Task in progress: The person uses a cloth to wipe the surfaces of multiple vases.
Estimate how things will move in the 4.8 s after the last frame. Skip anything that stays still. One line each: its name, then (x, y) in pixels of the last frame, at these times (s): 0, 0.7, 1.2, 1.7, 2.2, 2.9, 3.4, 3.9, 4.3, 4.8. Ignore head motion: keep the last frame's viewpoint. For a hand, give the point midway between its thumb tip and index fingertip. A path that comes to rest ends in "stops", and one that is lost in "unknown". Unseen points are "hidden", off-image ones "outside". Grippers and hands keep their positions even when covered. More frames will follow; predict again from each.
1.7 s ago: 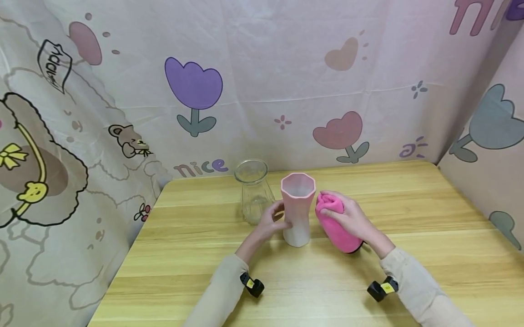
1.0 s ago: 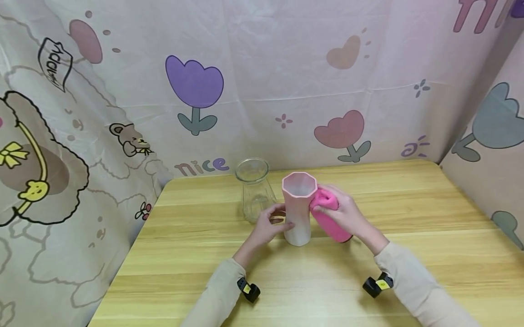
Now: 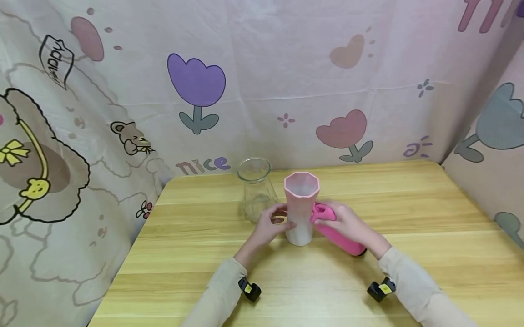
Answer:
pink and white vase: (300, 210) (300, 211) (300, 210) (300, 210) (300, 210) (301, 210) (303, 205) (311, 192) (316, 185) (325, 177)
bright pink cloth: (335, 233) (340, 217) (332, 219) (336, 227) (336, 236) (342, 239) (353, 230) stops
left hand: (289, 216) (288, 216) (288, 216) (288, 216) (288, 216) (289, 216) (292, 209) (300, 197) (306, 191) (314, 182)
right hand: (308, 217) (319, 192) (315, 193) (313, 205) (308, 218) (315, 219) (334, 206) stops

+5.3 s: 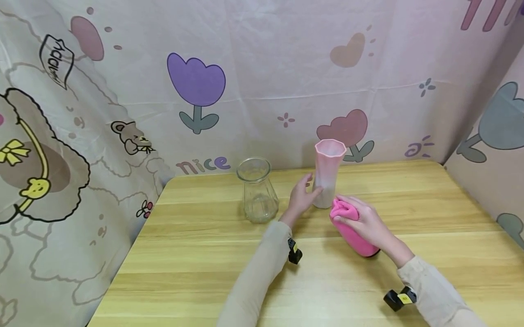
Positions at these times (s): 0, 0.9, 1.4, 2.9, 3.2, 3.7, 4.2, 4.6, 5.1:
clear glass vase: (257, 191) (257, 191) (257, 191) (268, 196) (275, 203) (293, 216) (298, 221) stops
bright pink cloth: (351, 232) (353, 232) (354, 233) (354, 232) (352, 232) (346, 232) (336, 227) (338, 224) (334, 230)
left hand: (314, 180) (291, 202) (259, 199) (255, 199) (263, 206) (281, 218) (287, 222) stops
right hand: (333, 208) (335, 209) (336, 209) (336, 208) (334, 208) (328, 208) (319, 204) (320, 201) (315, 207)

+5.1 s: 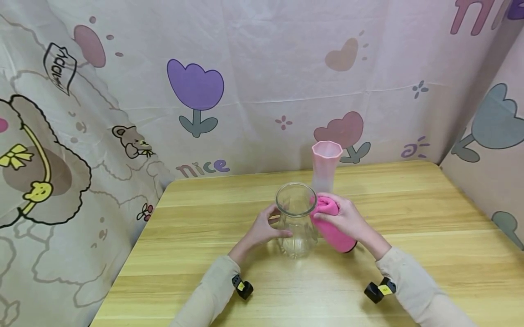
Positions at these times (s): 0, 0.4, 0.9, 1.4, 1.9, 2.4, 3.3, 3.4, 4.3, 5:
bright pink cloth: (332, 229) (336, 233) (337, 239) (338, 240) (345, 242) (332, 220) (327, 231) (328, 233) (340, 240) (346, 247)
right hand: (312, 207) (311, 213) (310, 219) (310, 222) (314, 225) (317, 197) (312, 208) (311, 211) (312, 221) (314, 234)

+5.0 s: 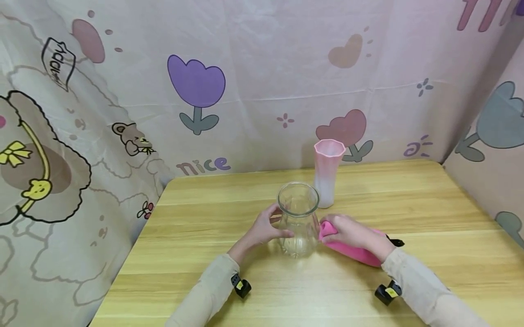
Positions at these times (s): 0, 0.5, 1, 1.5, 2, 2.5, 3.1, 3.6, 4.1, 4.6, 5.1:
bright pink cloth: (348, 247) (351, 240) (352, 241) (353, 243) (355, 243) (353, 241) (330, 221) (330, 236) (332, 236) (338, 243) (344, 243)
left hand: (287, 222) (289, 215) (294, 219) (288, 218) (284, 215) (278, 216) (279, 223) stops
right hand: (316, 233) (321, 223) (322, 222) (323, 222) (324, 222) (325, 217) (315, 198) (308, 214) (309, 216) (310, 223) (313, 223)

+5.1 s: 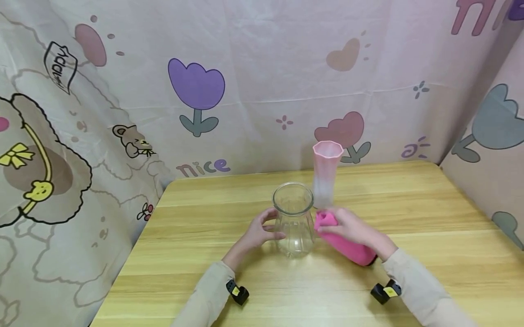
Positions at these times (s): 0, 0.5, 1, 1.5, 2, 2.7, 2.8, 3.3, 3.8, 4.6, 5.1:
bright pink cloth: (342, 243) (328, 223) (338, 242) (333, 239) (332, 235) (342, 247) (342, 248) (345, 243) (343, 243) (346, 244) (347, 246)
left hand: (279, 224) (278, 224) (278, 225) (279, 224) (278, 224) (278, 224) (278, 224) (283, 219) (289, 219) (284, 221) (283, 217)
right hand: (312, 224) (314, 197) (308, 220) (307, 222) (307, 220) (309, 235) (311, 235) (315, 222) stops

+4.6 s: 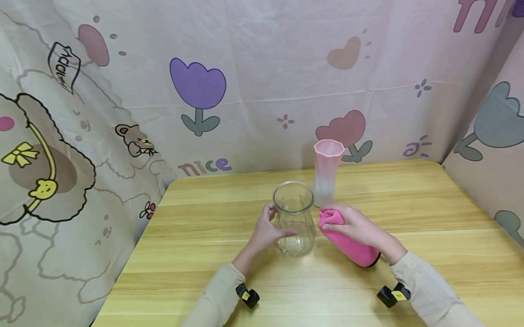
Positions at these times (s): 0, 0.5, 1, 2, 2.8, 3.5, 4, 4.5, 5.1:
bright pink cloth: (347, 243) (348, 244) (337, 217) (334, 235) (345, 250) (339, 217) (333, 221) (340, 241) (341, 244)
right hand: (318, 220) (317, 222) (320, 198) (309, 217) (311, 233) (321, 192) (316, 196) (311, 222) (311, 221)

